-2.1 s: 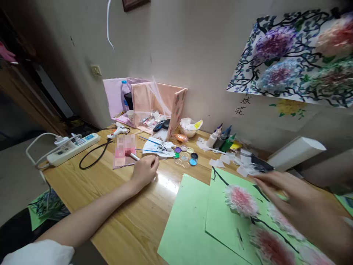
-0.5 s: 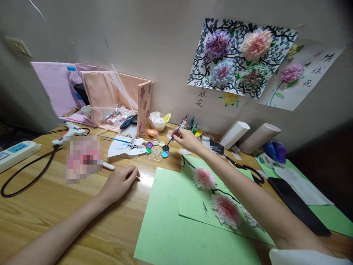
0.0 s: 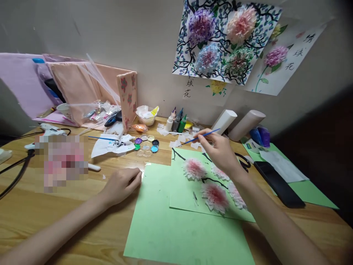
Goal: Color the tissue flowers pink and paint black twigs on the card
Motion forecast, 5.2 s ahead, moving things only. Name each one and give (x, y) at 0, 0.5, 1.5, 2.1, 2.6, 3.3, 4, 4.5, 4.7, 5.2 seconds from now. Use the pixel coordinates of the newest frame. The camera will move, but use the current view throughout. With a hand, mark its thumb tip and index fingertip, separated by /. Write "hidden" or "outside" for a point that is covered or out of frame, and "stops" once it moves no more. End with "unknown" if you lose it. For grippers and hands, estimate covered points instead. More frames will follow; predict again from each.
thin blue paintbrush: (200, 137) (191, 149) (193, 151) (192, 154) (192, 153) (192, 153) (195, 150) (165, 143) (166, 142) (192, 142)
left hand: (141, 175)/(137, 184) (164, 178)/(157, 188) (166, 180)/(158, 188) stops
right hand: (199, 136)/(195, 139) (193, 149)/(186, 149) (192, 152)/(187, 154) (192, 154)/(187, 158) (193, 153)/(188, 156) (193, 153)/(187, 156) (193, 151)/(187, 153) (164, 144)/(160, 143) (164, 143)/(160, 143) (191, 141)/(189, 144)

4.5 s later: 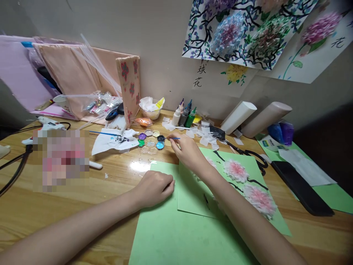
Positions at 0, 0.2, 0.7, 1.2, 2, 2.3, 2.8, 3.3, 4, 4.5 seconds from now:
thin blue paintbrush: (173, 139) (173, 139) (205, 139) (200, 143) (200, 143) (201, 141) (201, 142) (201, 143) (201, 143) (177, 142)
right hand: (172, 140)/(166, 139) (171, 140)/(166, 139) (204, 138)/(201, 141) (199, 144)/(195, 146) (200, 143)/(196, 146) (202, 140)/(198, 144) (200, 141)/(197, 144) (200, 143)/(196, 146) (200, 144)/(196, 147) (179, 142)/(171, 142)

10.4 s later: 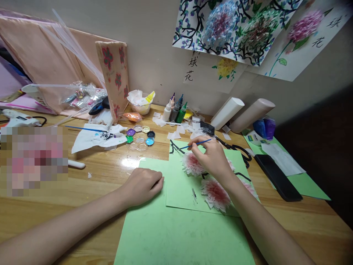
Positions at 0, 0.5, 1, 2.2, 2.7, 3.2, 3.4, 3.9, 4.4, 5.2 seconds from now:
thin blue paintbrush: (195, 144) (185, 136) (161, 131) (195, 138) (194, 137) (199, 136) (202, 133) (201, 135) (198, 139) (197, 140)
right hand: (194, 144)/(190, 149) (186, 135)/(178, 136) (162, 129)/(157, 134) (197, 134)/(192, 140) (198, 132)/(194, 137) (201, 132)/(189, 141) (204, 133)/(194, 138) (203, 135)/(198, 137) (199, 138)/(196, 139) (198, 140)/(194, 142)

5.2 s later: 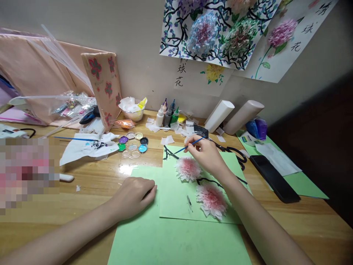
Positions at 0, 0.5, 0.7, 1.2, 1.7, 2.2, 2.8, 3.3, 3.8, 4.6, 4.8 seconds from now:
thin blue paintbrush: (189, 146) (187, 146) (187, 148) (189, 146) (152, 142) (187, 146) (186, 154) (188, 154) (185, 156) stops
right hand: (190, 145)/(186, 147) (188, 145)/(184, 149) (188, 148)/(185, 151) (187, 145)/(184, 147) (152, 142)/(148, 142) (186, 143)/(182, 147) (185, 154)/(182, 156) (186, 155)/(182, 157) (184, 156)/(179, 158) stops

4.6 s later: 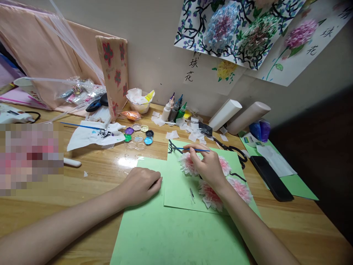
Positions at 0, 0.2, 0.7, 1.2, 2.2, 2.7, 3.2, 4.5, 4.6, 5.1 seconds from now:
thin blue paintbrush: (191, 149) (191, 150) (193, 150) (195, 150) (163, 141) (164, 134) (161, 131) (161, 129) (161, 129) (190, 129)
right hand: (190, 149)/(183, 149) (191, 149)/(184, 150) (191, 149)/(184, 150) (193, 148)/(187, 151) (161, 142)/(154, 143) (163, 133)/(156, 134) (162, 131)/(155, 134) (160, 127)/(155, 132) (160, 127)/(156, 134) (191, 126)/(183, 128)

